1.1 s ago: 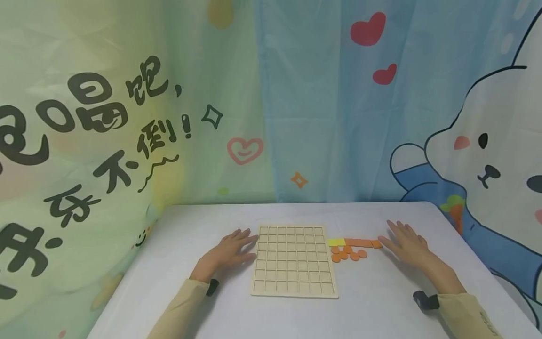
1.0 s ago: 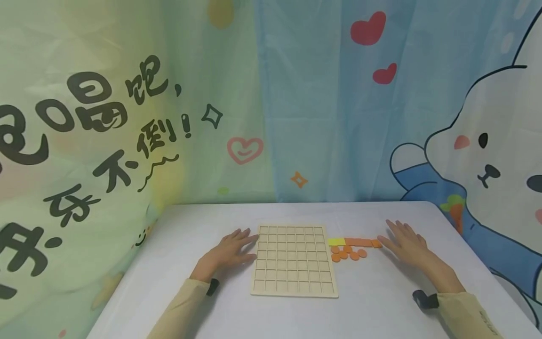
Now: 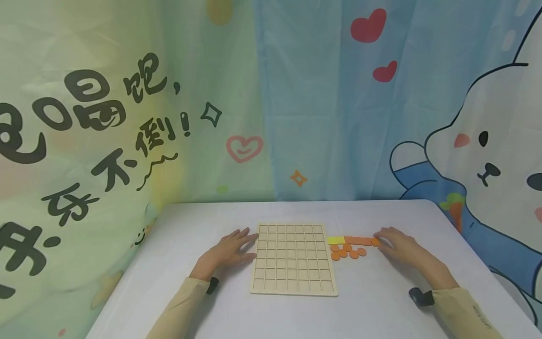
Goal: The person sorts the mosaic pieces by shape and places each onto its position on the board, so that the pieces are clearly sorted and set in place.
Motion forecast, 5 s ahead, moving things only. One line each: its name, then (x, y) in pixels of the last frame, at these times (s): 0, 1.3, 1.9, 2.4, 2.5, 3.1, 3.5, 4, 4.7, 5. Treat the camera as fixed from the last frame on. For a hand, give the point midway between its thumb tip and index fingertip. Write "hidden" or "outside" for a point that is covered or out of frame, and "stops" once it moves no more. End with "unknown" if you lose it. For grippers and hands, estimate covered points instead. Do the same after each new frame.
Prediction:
bright orange square tile: (375, 242) (364, 238) (336, 242) (326, 247) (326, 247) (321, 246) stops
right hand: (380, 241) (367, 240) (340, 244) (332, 248) (332, 248) (328, 246) stops

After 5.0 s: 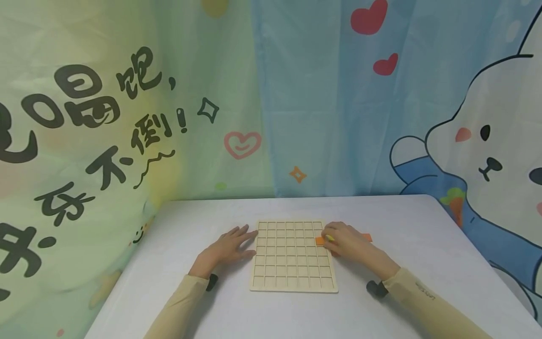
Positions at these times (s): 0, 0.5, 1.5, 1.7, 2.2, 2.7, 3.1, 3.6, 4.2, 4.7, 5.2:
orange square tile: (367, 237) (367, 237) (367, 237) (367, 237) (367, 237) (367, 237) (365, 236) (366, 235) (360, 234) (354, 235) (346, 237)
right hand: (329, 240) (334, 237) (355, 235) (361, 232) (367, 236) (370, 235) (370, 236) (371, 235) (367, 235) (361, 236) (352, 239)

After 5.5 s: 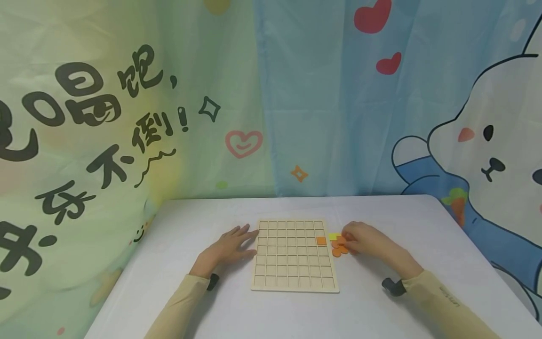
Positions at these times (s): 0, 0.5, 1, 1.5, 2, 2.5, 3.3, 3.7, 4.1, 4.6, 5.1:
orange square tile: (341, 240) (333, 241) (330, 240) (326, 241) (321, 242) (315, 242) stops
right hand: (348, 242) (338, 240) (336, 240) (333, 242) (327, 242) (322, 241) (319, 240) (318, 240) (320, 239) (323, 235) (332, 234)

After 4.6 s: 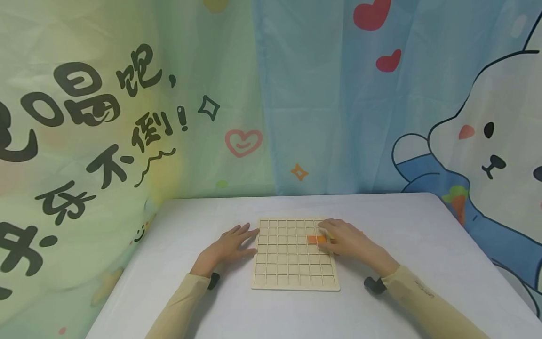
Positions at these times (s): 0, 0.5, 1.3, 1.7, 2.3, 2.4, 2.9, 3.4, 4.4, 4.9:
orange square tile: (359, 235) (359, 235) (359, 235) (359, 235) (359, 235) (359, 235) (359, 234) (358, 233) (348, 233) (341, 234)
right hand: (324, 234) (333, 232) (361, 230) (365, 231) (364, 235) (364, 235) (364, 235) (362, 233) (351, 233) (344, 233)

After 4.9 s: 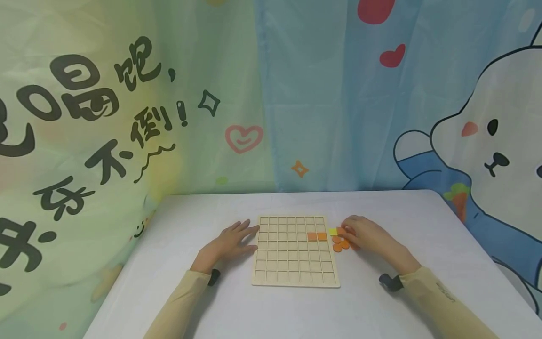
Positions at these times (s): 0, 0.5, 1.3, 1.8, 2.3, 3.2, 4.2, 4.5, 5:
orange square tile: (341, 231) (338, 229) (332, 229) (328, 231) (322, 233) (312, 235) (304, 236) stops
right hand: (345, 230) (342, 229) (337, 229) (332, 230) (328, 232) (317, 237) (310, 236) stops

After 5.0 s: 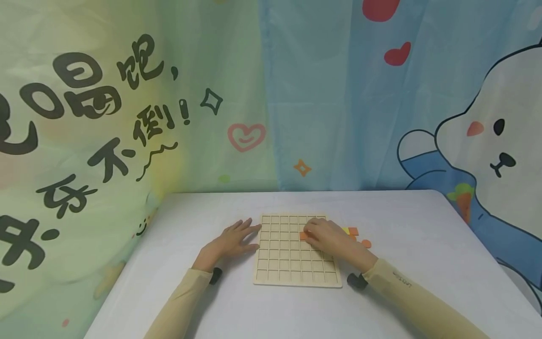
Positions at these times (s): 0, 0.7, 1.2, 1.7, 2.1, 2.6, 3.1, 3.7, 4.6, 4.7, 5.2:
right hand: (310, 235) (312, 235) (311, 232) (316, 232) (321, 232) (327, 232) (336, 232) (352, 232) (362, 232) stops

